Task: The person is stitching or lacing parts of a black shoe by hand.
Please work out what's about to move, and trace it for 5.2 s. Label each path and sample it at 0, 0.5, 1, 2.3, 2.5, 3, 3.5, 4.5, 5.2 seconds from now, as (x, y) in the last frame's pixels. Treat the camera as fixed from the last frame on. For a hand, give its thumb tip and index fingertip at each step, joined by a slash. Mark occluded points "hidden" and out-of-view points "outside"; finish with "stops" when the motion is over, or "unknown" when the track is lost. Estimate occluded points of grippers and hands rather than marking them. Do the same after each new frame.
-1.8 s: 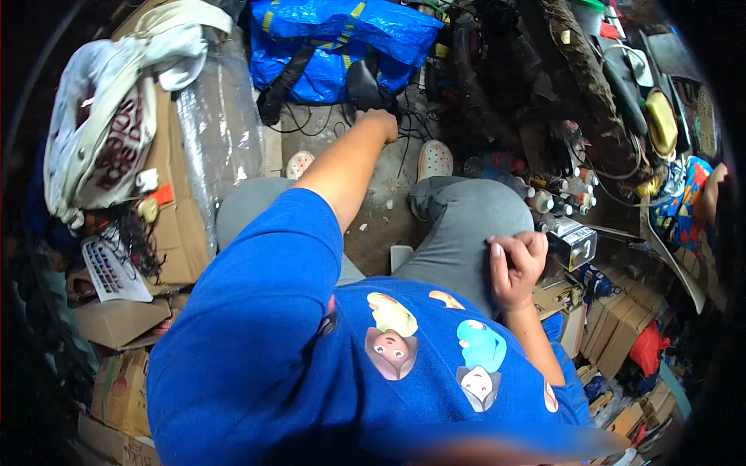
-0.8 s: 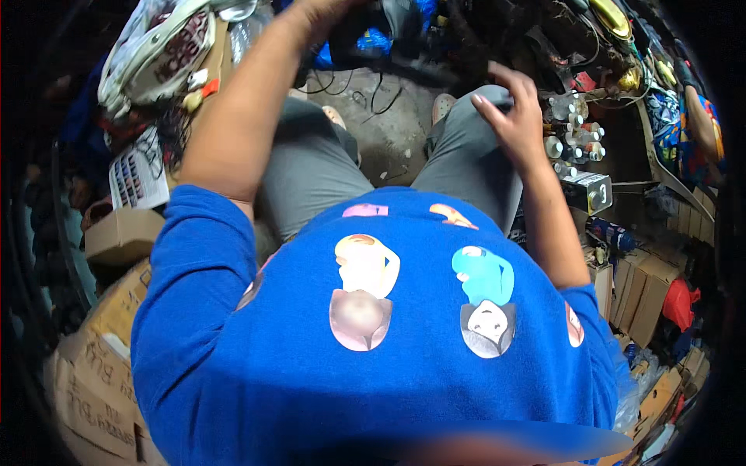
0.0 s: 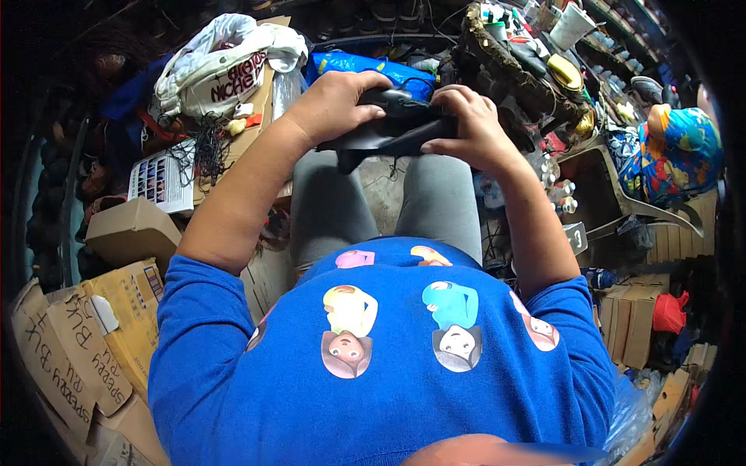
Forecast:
black leather shoe upper: (390, 126) (400, 86) (410, 104) (412, 91) (426, 105) (420, 114) (406, 159) (409, 150) (401, 165)
black stitching cord: (394, 167) (372, 121) (433, 125) (533, 77) (525, 92) (505, 116) (514, 180) (459, 201) (427, 180)
left hand: (380, 112)/(388, 84) (369, 66)/(368, 52) (369, 116)/(367, 92) (362, 86)/(388, 53) (378, 91)/(403, 66) (370, 105)/(396, 78) (405, 211)/(410, 173) (429, 222)/(421, 205) (372, 130)/(368, 104)
right hand: (433, 138)/(441, 96) (454, 80)/(461, 82) (465, 114)/(455, 103) (606, 81)/(591, 76) (609, 97)/(594, 99) (572, 139)/(568, 139) (632, 182)/(632, 180) (422, 140)/(429, 113) (455, 142)/(456, 121)

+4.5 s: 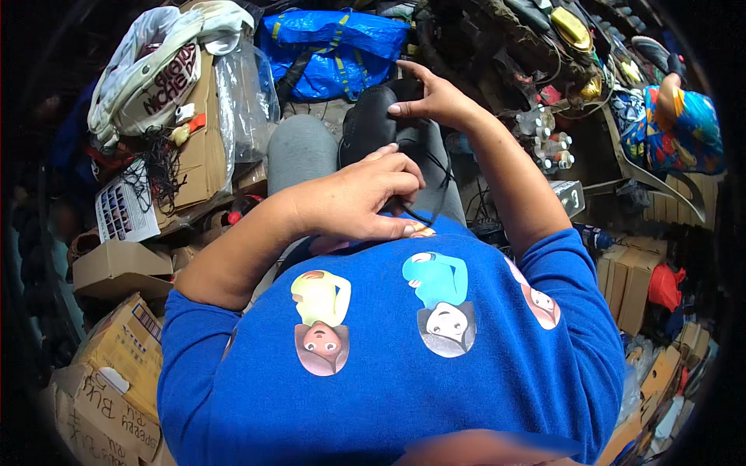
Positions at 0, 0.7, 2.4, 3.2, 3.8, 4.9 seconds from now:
black leather shoe upper: (375, 126) (369, 138) (402, 143) (404, 147) (409, 145) (393, 139)
black stitching cord: (441, 181) (401, 155) (430, 190) (435, 185) (434, 190) hidden
left hand: (404, 226)/(393, 205) (326, 114)/(316, 81) (381, 204)/(407, 168) (387, 199)/(415, 167) (400, 206)/(430, 181) (392, 210)/(385, 148)
right hand: (391, 109)/(397, 73) (431, 108)/(430, 82) (458, 171)/(454, 150) (459, 163)/(454, 148) (435, 178)/(429, 168) (403, 135)/(422, 135)

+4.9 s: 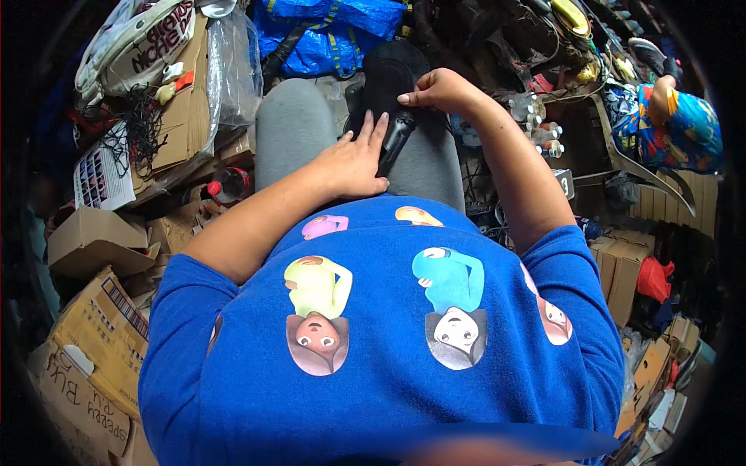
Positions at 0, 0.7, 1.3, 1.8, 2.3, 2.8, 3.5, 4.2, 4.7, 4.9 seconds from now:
black leather shoe upper: (390, 105) (377, 123) (377, 123) (377, 123) (377, 123) (377, 123) (370, 114) (381, 109) (378, 100) (385, 103)
black stitching cord: hidden (403, 120) (388, 130) (399, 117) (403, 125) (415, 128) (451, 139) (421, 136) stops
left hand: (384, 180)/(381, 116) (391, 214)/(374, 202) (293, 129)/(278, 128) (209, 52)/(228, 11) (56, 170)/(74, 151) (234, 113)/(233, 93) (376, 147)/(384, 143) (376, 164)/(373, 156) (391, 163)/(370, 118) (377, 157)/(364, 125)
right hand: (400, 105)/(419, 107) (425, 118)/(420, 99) (447, 128)/(461, 135) (544, 117)/(538, 118) (616, 164)/(610, 158) (626, 188)/(622, 183) (692, 290)/(691, 290) (380, 88)/(383, 55) (381, 80)/(392, 62) (411, 78)/(426, 77)

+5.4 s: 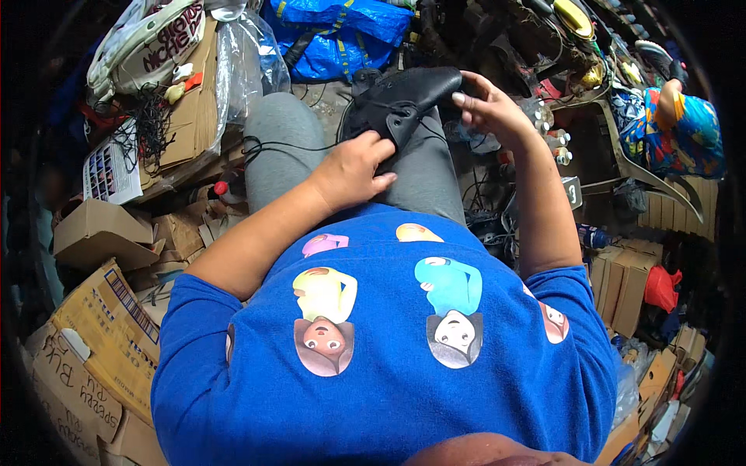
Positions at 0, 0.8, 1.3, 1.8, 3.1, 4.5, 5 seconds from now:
black leather shoe upper: (396, 107) (393, 116) (383, 131) (381, 130) (384, 137) stops
black stitching cord: (431, 132) (431, 132) (431, 132) (431, 132) (400, 118) (401, 122) (388, 117)
left hand: (394, 179)/(382, 153) (395, 182)/(371, 188) (382, 107)/(366, 91) (373, 121)/(365, 102) (389, 113)/(398, 104) (393, 115)/(390, 110) (377, 116)/(396, 114)
right hand: (455, 96)/(456, 85) (443, 122)/(439, 96) (407, 114)/(413, 93) (402, 120)/(413, 109) (418, 132)/(412, 123) (423, 132)/(417, 122) (413, 130)/(409, 128)

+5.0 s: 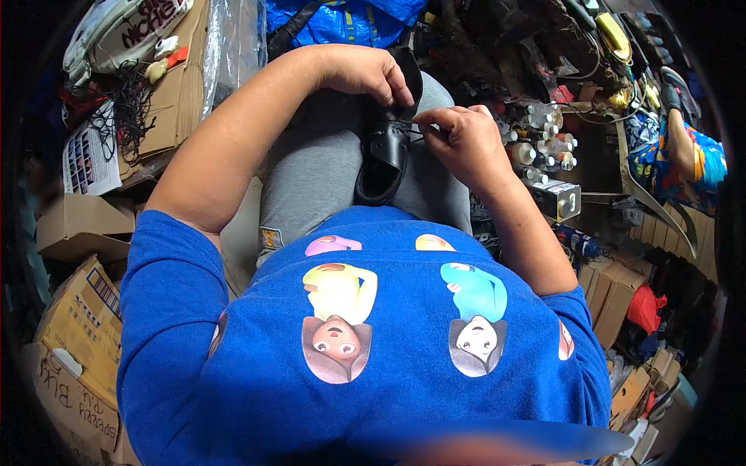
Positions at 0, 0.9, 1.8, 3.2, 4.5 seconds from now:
left hand: (385, 107)/(406, 106) (389, 101)/(414, 109) (389, 150)/(375, 123) (381, 140)/(382, 125) (317, 180)/(291, 168)
right hand: (425, 129)/(420, 124) (429, 122)/(418, 113) (429, 126)/(413, 117) stops

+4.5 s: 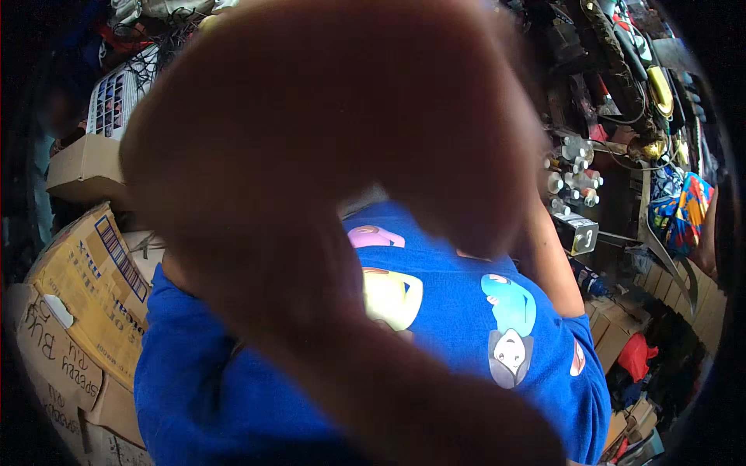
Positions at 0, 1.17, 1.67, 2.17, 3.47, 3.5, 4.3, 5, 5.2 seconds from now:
black stitching cord: hidden hidden hidden (433, 135) (414, 108) (415, 109) (425, 120) (433, 127) (431, 130)
right hand: (465, 145)/(453, 127) (463, 143)/(451, 129) (467, 143)/(453, 130) (462, 141)/(451, 130) (465, 160)/(454, 141) stops

